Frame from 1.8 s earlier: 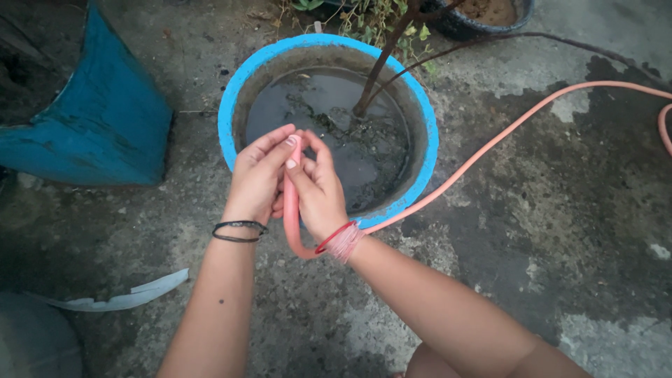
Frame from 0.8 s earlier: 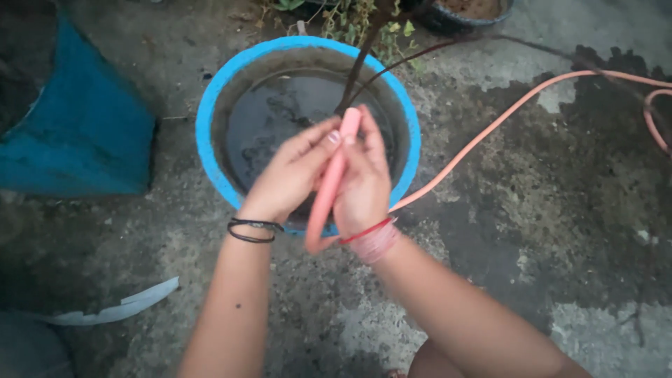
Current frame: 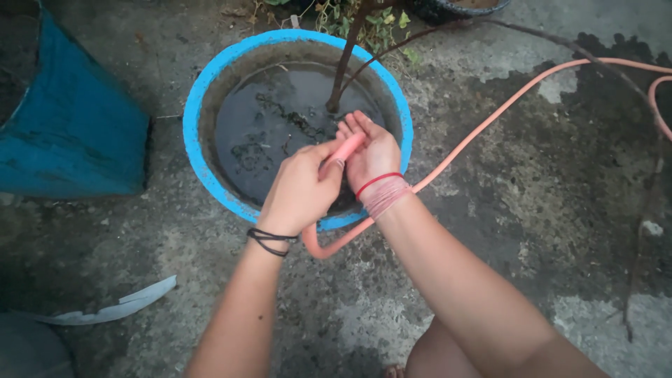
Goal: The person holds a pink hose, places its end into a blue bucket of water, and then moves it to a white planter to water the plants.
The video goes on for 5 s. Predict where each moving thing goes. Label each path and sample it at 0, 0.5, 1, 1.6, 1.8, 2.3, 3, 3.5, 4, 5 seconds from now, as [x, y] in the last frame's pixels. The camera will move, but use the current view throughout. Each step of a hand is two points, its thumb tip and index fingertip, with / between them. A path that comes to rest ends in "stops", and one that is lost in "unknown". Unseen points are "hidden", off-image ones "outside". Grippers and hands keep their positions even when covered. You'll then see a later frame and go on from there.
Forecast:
pink garden hose: [319, 252] [306, 239] [303, 234] [303, 235] [301, 241] [311, 250] stops
left hand: [334, 161]/[340, 137] [347, 169]/[355, 153] [335, 163]/[340, 151] [328, 158]/[332, 141] [322, 149]/[319, 130] [313, 148]/[305, 128] [315, 147]/[308, 128] [319, 149]/[312, 129] [337, 157]/[338, 140] [330, 155]/[331, 142]
right hand: [365, 119]/[355, 112] [377, 117]/[365, 120] [370, 117]/[370, 123] [370, 126]/[359, 127] [364, 123]/[350, 123] [335, 127]/[326, 117] [321, 129]/[325, 113] [325, 126]/[324, 108] [373, 112]/[366, 122] [364, 108]/[354, 110]

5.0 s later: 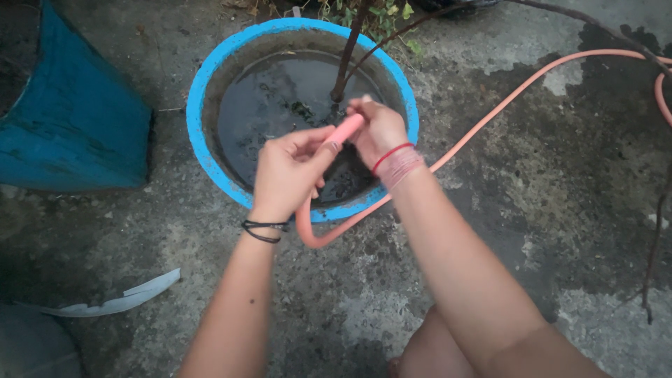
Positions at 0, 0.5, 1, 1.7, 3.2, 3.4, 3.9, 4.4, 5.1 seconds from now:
pink garden hose: [314, 242] [318, 254] [338, 238] [371, 195] [265, 259] [258, 282] [217, 291] [226, 287] [240, 279]
left hand: [333, 145]/[333, 132] [323, 135]/[322, 118] [278, 91]/[261, 74] [244, 67]/[223, 61] outside outside outside outside outside
right hand: [366, 98]/[356, 100] [333, 113]/[325, 108] [309, 113]/[297, 102] [300, 123]/[306, 139] outside outside outside outside [22, 306]/outside

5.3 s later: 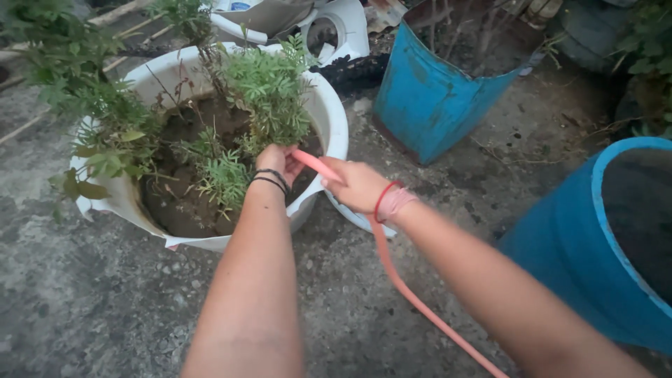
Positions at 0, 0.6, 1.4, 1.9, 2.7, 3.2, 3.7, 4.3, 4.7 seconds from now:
pink garden hose: [397, 280] [388, 282] [411, 278] [409, 278] [398, 278] stops
left hand: [287, 146]/[292, 144] [282, 144]/[285, 145] [274, 147]/[278, 147] [283, 148]/[291, 148] stops
right hand: [324, 183]/[318, 161] [320, 191]/[313, 167] [337, 164]/[332, 164] [329, 163]/[329, 155] [312, 183]/[318, 181] stops

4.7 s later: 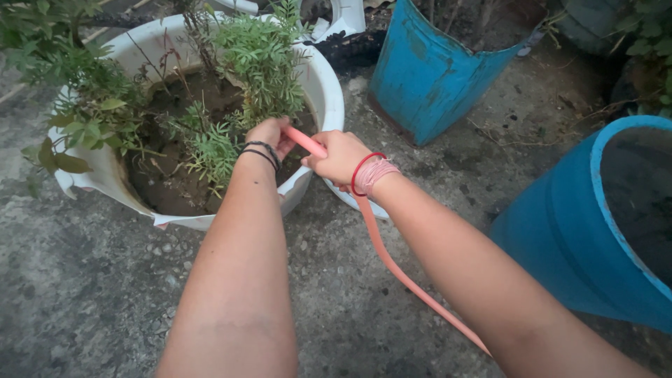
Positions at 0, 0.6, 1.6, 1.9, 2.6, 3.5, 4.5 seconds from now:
pink garden hose: [390, 262] [388, 262] [422, 258] [426, 261] [391, 248] [389, 250] [414, 253]
left hand: [286, 118]/[286, 122] [283, 123]/[283, 122] [284, 111]/[304, 111] [302, 122]/[313, 123] [313, 108]/[318, 107] [318, 114]/[312, 104] [284, 110]/[295, 110]
right hand: [304, 163]/[312, 160] [304, 164]/[310, 156] [351, 113]/[353, 120] [362, 107]/[362, 119] [333, 138]/[331, 123] [331, 146]/[327, 137] [337, 128]/[338, 117]

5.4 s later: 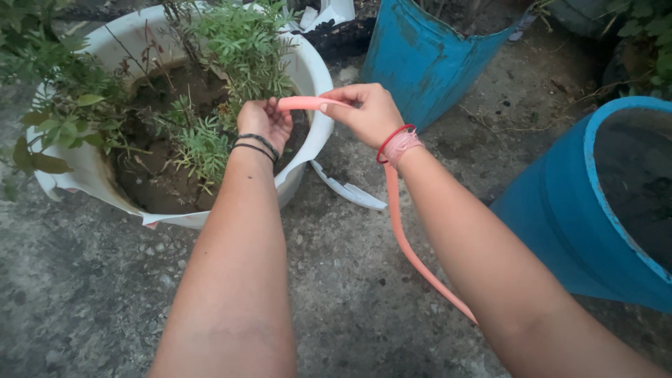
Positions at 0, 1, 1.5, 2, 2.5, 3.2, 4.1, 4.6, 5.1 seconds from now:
pink garden hose: [401, 239] [402, 237] [402, 237] [407, 236] [408, 236] [376, 234] [379, 226] [265, 88] [260, 105]
left hand: [264, 101]/[273, 101] [277, 96]/[287, 100] [268, 74]/[264, 90] [289, 97]/[292, 109] [280, 98]/[286, 108] [277, 91]/[282, 96] [254, 89]/[269, 98] [237, 74]/[242, 98] [250, 99]/[259, 107]
right hand: [324, 109]/[325, 100] [316, 111]/[315, 108] [311, 103]/[329, 121] [308, 118]/[338, 126] [308, 116]/[330, 121] [279, 116]/[287, 98] [254, 116]/[265, 117] [244, 88]/[274, 106] [238, 107]/[264, 120]

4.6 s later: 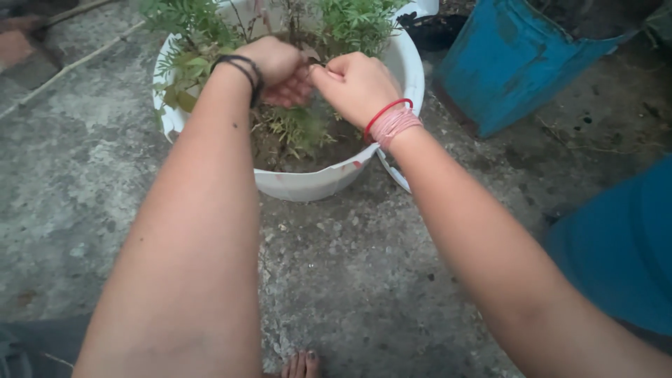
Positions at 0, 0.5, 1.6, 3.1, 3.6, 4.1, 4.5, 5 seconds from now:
pink garden hose: [334, 75] [327, 89] [325, 101] [447, 191] [459, 197] [471, 218] [463, 206] [465, 216]
left hand: [307, 62]/[307, 84] [314, 86]/[321, 94] [314, 83]/[312, 98] [314, 60]/[326, 79] [291, 52]/[292, 77] [337, 19]/[337, 40] outside/[328, 27] outside/[307, 25]
right hand: [316, 71]/[338, 94] [308, 87]/[327, 105] [312, 100]/[330, 114] [332, 57]/[342, 80] [343, 59]/[356, 80] [343, 48]/[354, 68] [339, 43]/[355, 69] [350, 50]/[360, 67]

